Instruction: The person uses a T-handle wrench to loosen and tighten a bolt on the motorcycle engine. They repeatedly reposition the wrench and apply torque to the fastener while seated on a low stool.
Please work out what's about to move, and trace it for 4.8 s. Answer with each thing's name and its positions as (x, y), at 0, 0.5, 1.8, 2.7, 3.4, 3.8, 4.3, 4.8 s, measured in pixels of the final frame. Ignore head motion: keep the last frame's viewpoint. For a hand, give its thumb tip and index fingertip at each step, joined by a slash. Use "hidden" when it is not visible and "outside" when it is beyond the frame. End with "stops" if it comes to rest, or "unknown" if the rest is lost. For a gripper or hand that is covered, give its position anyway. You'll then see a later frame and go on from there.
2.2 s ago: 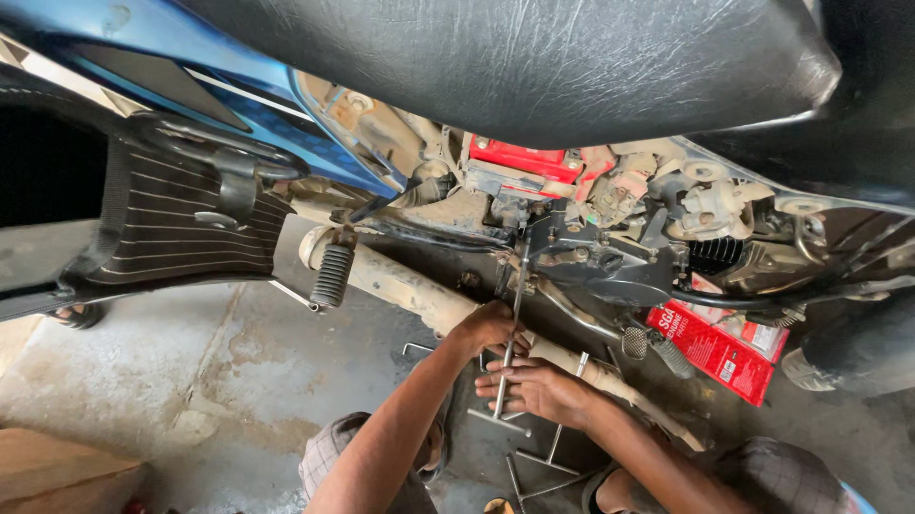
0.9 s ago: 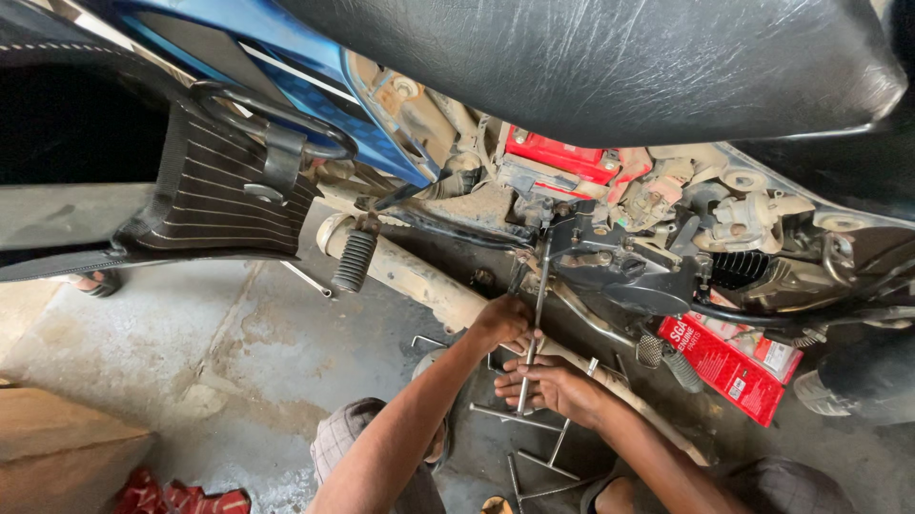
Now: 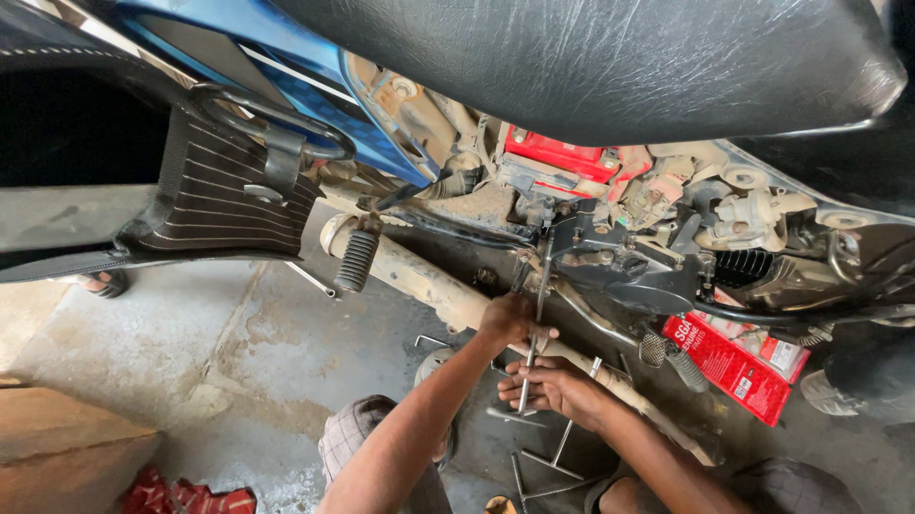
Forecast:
left hand: (549, 330)/(531, 321) (544, 321)/(542, 323) (560, 323)/(542, 328) (563, 317)/(546, 312) (561, 322)/(540, 318) (543, 335)/(545, 343) (546, 330)/(548, 335) (546, 330)/(547, 333)
right hand: (528, 369)/(508, 369) (528, 372)/(515, 370) (523, 371)/(517, 367) (524, 374)/(521, 360) (538, 408)/(519, 400) (514, 414)/(499, 418) (519, 407)/(518, 424) (535, 398)/(498, 406)

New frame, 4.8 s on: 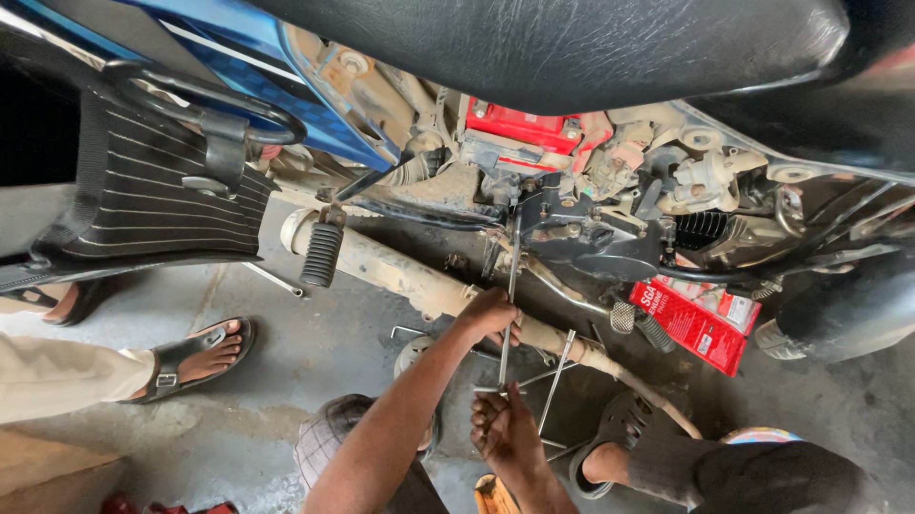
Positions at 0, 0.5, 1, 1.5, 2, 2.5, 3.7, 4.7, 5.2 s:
long steel T-handle wrench: (509, 317) (499, 309) (544, 370) outside (660, 361) (614, 347) (602, 319) (596, 333) (622, 342)
left hand: (517, 312)/(518, 314) (514, 299)/(512, 306) (553, 372)/(548, 377) (634, 343)/(642, 334) (607, 316)/(620, 322) (619, 336)/(632, 320) (608, 318)/(621, 316) (590, 323)/(583, 319) (626, 312)/(624, 322)
right hand: (512, 379)/(477, 392) (525, 363)/(505, 368) (532, 429)/(525, 424) outside (656, 431)/(632, 422) (614, 394)/(595, 385) (588, 375)/(586, 372) (608, 377)/(588, 381) (627, 373)/(606, 390)

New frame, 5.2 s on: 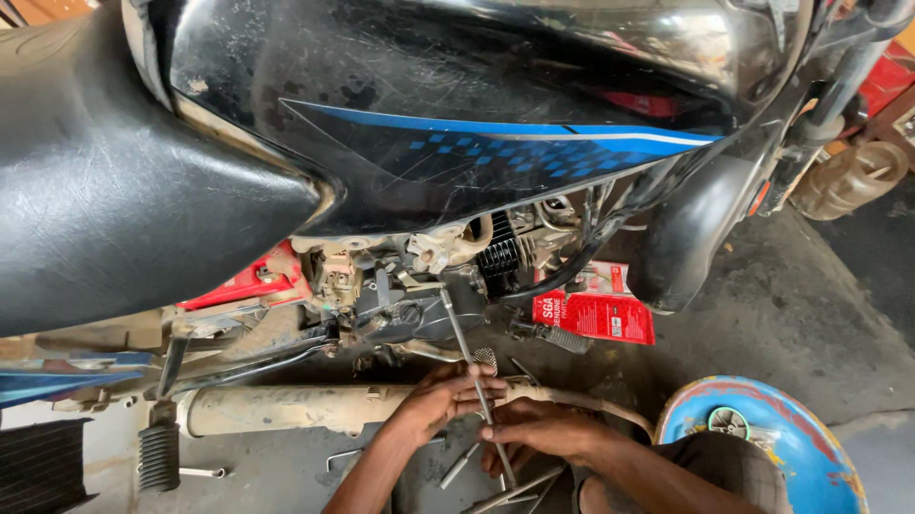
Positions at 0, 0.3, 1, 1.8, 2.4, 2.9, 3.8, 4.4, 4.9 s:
long steel T-handle wrench: (482, 400) (473, 403) (474, 397) (494, 383) (486, 382) (485, 385) (482, 383) stops
left hand: (476, 368)/(486, 375) (479, 375)/(480, 380) (478, 381)/(486, 375) (499, 385)/(507, 384) (499, 395)/(506, 404) (498, 396)/(503, 406) (493, 396)/(496, 402) stops
right hand: (483, 433)/(484, 454) (483, 431)/(474, 442) (479, 430)/(477, 441) (535, 454)/(512, 481) (529, 469)/(515, 467) (522, 466)/(516, 501) (520, 474)/(509, 499) (515, 485)/(506, 484) (513, 472)/(508, 498)

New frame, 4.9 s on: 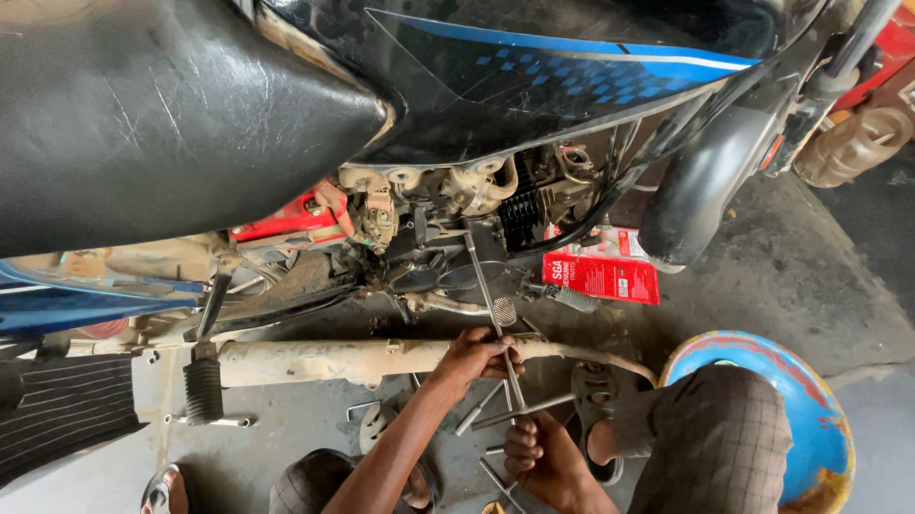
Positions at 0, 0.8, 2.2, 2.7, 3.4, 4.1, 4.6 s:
long steel T-handle wrench: (497, 331) (498, 327) (498, 326) (456, 351) (452, 345) (453, 346) (439, 350)
left hand: (509, 338)/(514, 348) (507, 333)/(514, 341) (507, 327)/(512, 337) (464, 347)/(469, 356) (456, 352)/(467, 344) (461, 338)/(459, 341) (454, 324)/(464, 329)
right hand: (532, 407)/(530, 428) (516, 426)/(512, 438) (536, 422)/(527, 424) (478, 429)/(486, 411) (471, 412)/(471, 414) (463, 382)/(460, 400) (470, 375)/(461, 383)

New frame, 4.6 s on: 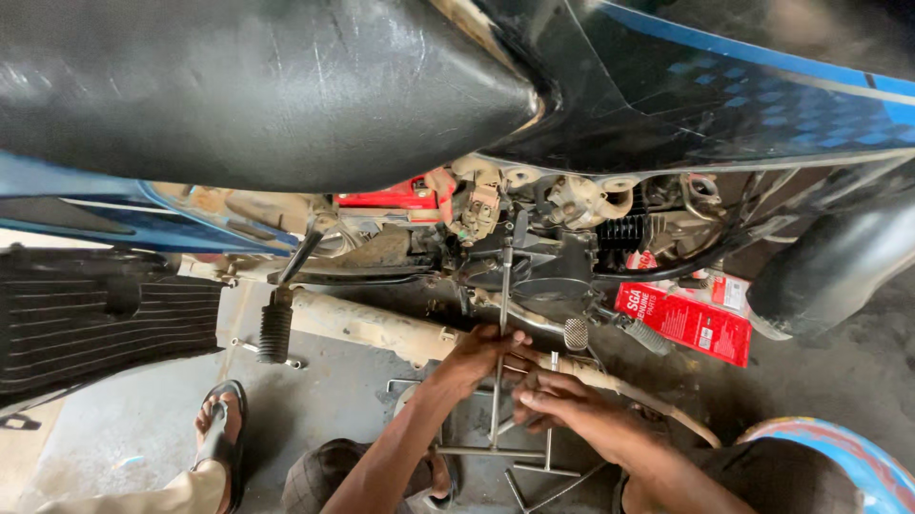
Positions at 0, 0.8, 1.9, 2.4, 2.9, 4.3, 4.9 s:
long steel T-handle wrench: (500, 357) (515, 356) (515, 350) (512, 353) (524, 342) (514, 344) (511, 344)
left hand: (523, 334)/(530, 342) (523, 335)/(526, 335) (523, 334)/(525, 339) (521, 339)/(514, 341) (528, 343)/(534, 358) (524, 353)/(527, 366) (521, 350)/(525, 356)
right hand: (529, 394)/(516, 397) (512, 406)/(507, 411) (512, 392)/(501, 398) (541, 388)/(527, 384) (530, 416)/(516, 435) (524, 450)/(509, 448) (528, 440)/(495, 450)

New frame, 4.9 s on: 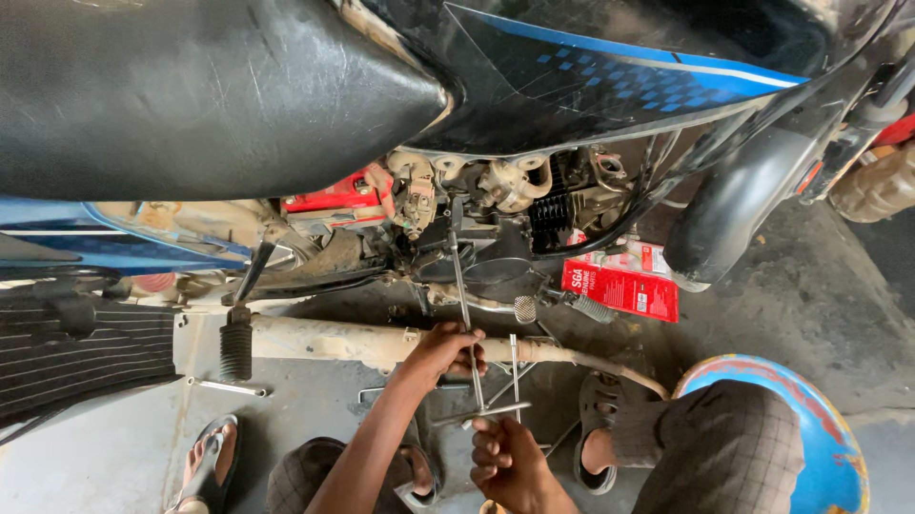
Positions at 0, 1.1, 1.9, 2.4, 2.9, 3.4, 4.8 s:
long steel T-handle wrench: (467, 328) (465, 329) (459, 328) (464, 322) (530, 375) (541, 325) (540, 332)
left hand: (478, 333)/(482, 339) (471, 326)/(475, 325) (466, 324)/(472, 320) (467, 317)/(474, 320) (527, 338)/(534, 329) (544, 317)/(544, 303) (557, 364)/(560, 356)
right hand: (495, 413)/(466, 426) (481, 423)/(475, 426) (488, 398)/(438, 421) (463, 391)/(483, 366) (531, 440)/(529, 422) (547, 374)/(555, 354) (578, 420)/(576, 426)

